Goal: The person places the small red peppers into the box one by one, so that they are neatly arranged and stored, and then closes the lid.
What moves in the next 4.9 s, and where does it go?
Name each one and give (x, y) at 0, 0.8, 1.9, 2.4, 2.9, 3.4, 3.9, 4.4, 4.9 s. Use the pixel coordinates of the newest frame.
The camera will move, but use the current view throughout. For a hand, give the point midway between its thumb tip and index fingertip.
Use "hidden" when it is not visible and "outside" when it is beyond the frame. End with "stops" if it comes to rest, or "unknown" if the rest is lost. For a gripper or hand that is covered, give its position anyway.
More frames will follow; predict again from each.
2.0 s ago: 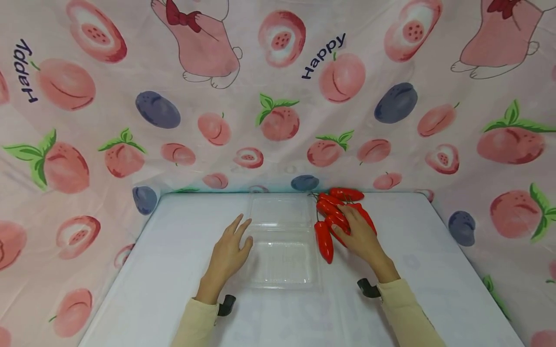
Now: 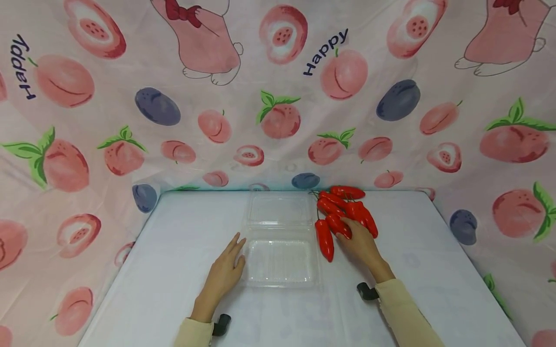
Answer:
small red pepper: (338, 227) (337, 229) (332, 218) (327, 219) (317, 224) (310, 230) (300, 239) (290, 248) (285, 256)
right hand: (341, 227) (341, 225) (338, 220) (332, 220) (322, 224) (313, 229) (303, 239) (294, 246) (288, 254)

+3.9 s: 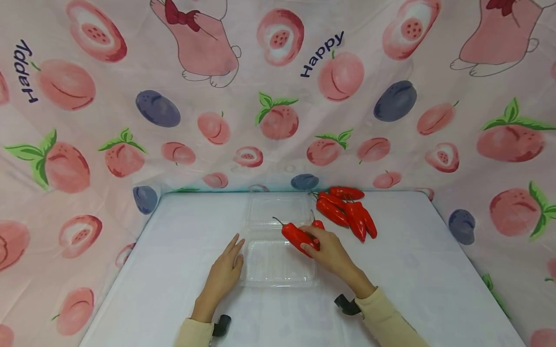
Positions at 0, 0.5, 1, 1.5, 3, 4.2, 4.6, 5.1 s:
small red pepper: (298, 238) (288, 248) (283, 256) (282, 263) (285, 273) stops
right hand: (302, 238) (292, 246) (287, 253) (284, 260) (283, 258) (305, 234) (312, 230) (319, 225)

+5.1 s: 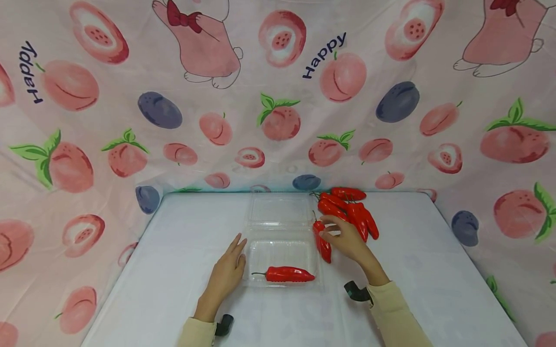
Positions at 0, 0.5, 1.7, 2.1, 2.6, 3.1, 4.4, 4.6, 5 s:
small red pepper: (322, 241) (322, 241) (325, 240) (327, 240) (331, 237) (332, 233) (324, 233) (319, 232) (315, 234)
right hand: (322, 226) (327, 226) (326, 230) (329, 230) (334, 228) (335, 223) (327, 222) (323, 223) (317, 226)

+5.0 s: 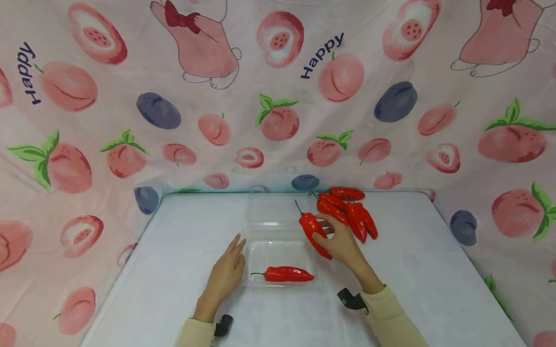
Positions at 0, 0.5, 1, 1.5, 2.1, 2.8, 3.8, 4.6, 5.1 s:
small red pepper: (314, 234) (306, 237) (298, 243) (287, 248) (283, 252) (283, 257) (286, 261) stops
right hand: (316, 226) (307, 230) (298, 235) (287, 244) (282, 249) (282, 255) (284, 247) (300, 230) (316, 216)

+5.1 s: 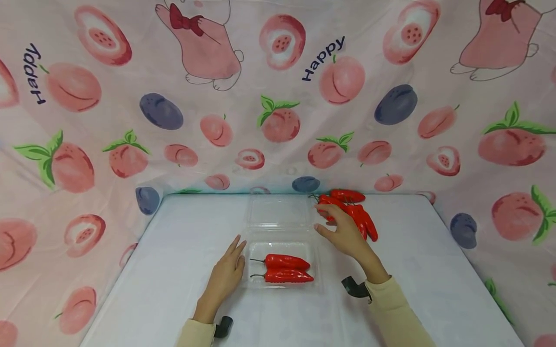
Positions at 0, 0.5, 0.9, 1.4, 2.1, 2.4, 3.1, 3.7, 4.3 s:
right hand: (316, 217) (331, 212) (340, 211) (352, 211) (362, 212) (366, 211) stops

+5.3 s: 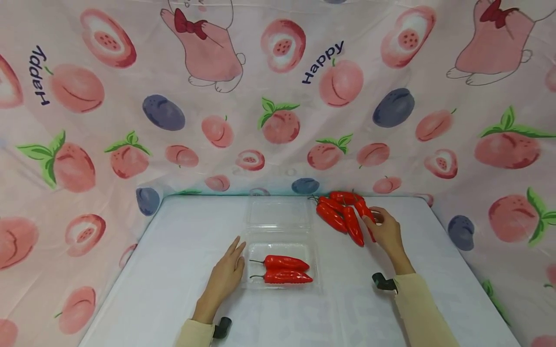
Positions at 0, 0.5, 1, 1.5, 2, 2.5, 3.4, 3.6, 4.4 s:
small red pepper: (365, 214) (360, 213) (350, 213) (339, 214) (326, 217) (313, 222) (293, 228) (289, 231) (285, 244)
right hand: (369, 212) (363, 209) (353, 210) (342, 212) (329, 218) (315, 222) (296, 230) (292, 233) (285, 245)

